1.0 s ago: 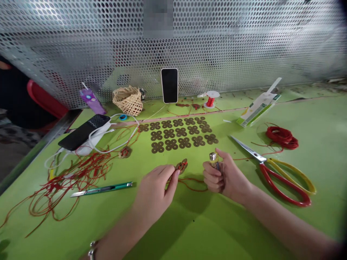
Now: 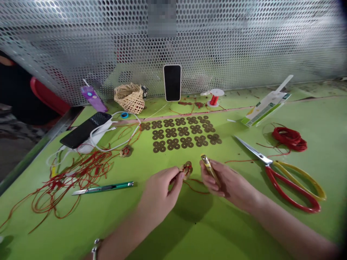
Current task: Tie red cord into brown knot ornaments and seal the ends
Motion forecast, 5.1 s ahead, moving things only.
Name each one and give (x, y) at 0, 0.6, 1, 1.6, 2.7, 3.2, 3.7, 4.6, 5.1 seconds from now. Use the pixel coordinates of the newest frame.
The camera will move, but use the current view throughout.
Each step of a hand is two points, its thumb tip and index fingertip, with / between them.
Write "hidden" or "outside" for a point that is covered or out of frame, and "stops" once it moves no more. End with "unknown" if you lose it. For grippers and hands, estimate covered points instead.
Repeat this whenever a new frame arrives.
yellow lighter: (209, 168) (213, 155) (219, 147) (225, 145) (237, 149) (228, 153) (226, 155) (215, 165) (216, 164)
brown knot ornament: (187, 169) (186, 170) (185, 171) (187, 172) (189, 172) (191, 168) (194, 166) (208, 151) (209, 152)
left hand: (183, 174)/(179, 188) (183, 174)/(178, 189) (182, 175)/(178, 189) (185, 176)/(180, 190) (186, 176)/(181, 190) (188, 173)/(182, 187) (191, 172)/(184, 186) (201, 156)/(196, 162) (202, 158)/(196, 164)
right hand: (207, 162)/(206, 176) (211, 163)/(210, 157) (222, 149)/(216, 145) (228, 152)/(225, 143) (246, 142)/(230, 150) (234, 150)/(226, 158) (229, 152)/(224, 161) (215, 160)/(211, 174) (216, 160)/(213, 172)

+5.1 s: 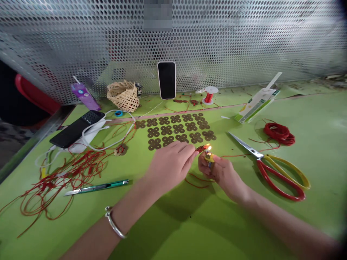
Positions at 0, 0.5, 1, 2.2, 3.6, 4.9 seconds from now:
yellow lighter: (209, 160) (209, 159) (216, 156) (220, 159) (216, 160) (199, 156)
brown knot ornament: (202, 148) (203, 149) (198, 146) (193, 142) (197, 150) (196, 164)
left hand: (195, 153)/(190, 160) (196, 154)/(191, 160) (192, 151)/(185, 162) (191, 146)/(184, 160) (194, 153)/(189, 168) (199, 166)/(199, 165)
right hand: (209, 155)/(207, 168) (209, 156)/(206, 168) (218, 150)/(213, 164) (217, 145)/(210, 164) (206, 161)/(203, 158) (204, 162)/(209, 169)

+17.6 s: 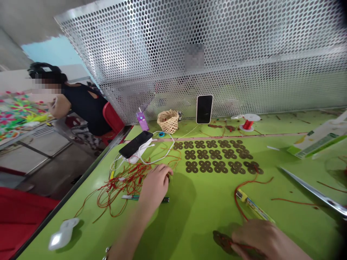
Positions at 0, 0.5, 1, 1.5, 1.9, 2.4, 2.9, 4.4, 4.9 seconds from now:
brown knot ornament: (224, 241) (220, 243) (222, 245) (222, 241) (222, 244) (222, 246) (222, 247) (220, 203) (207, 190)
short red cord: (236, 193) (235, 192) (238, 194) (235, 193) (235, 194) (235, 192) (234, 193) (238, 190) (272, 176)
left hand: (164, 176)/(172, 176) (174, 173)/(179, 163) (176, 159)/(177, 150) (159, 153)/(161, 142) (156, 170)/(170, 165) (163, 173)/(168, 171) (163, 172)/(167, 176) (231, 207)/(223, 215) (216, 189)/(208, 196)
right hand: (232, 241)/(240, 254) (232, 243)/(239, 259) (234, 246)/(238, 256) (232, 239)/(237, 248) (234, 243)/(238, 253) (232, 242)/(240, 254) (231, 245)/(241, 256) (241, 208)/(236, 211) (339, 162)/(330, 165)

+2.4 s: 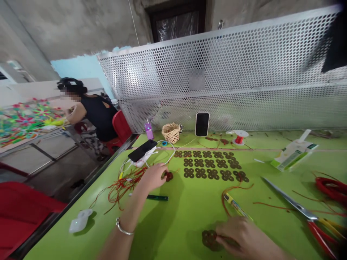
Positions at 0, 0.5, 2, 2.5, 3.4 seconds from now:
brown knot ornament: (211, 239) (211, 239) (210, 202) (201, 192) (209, 204)
short red cord: (223, 195) (223, 195) (225, 191) (252, 182) (254, 194)
left hand: (165, 176)/(169, 174) (165, 176)/(168, 179) (218, 203)/(212, 212) (207, 190)/(202, 197) (215, 207)/(207, 212)
right hand: (219, 236)/(224, 245) (218, 237)/(225, 247) (225, 205)/(223, 209) (300, 172)/(299, 176) (221, 204)/(220, 210)

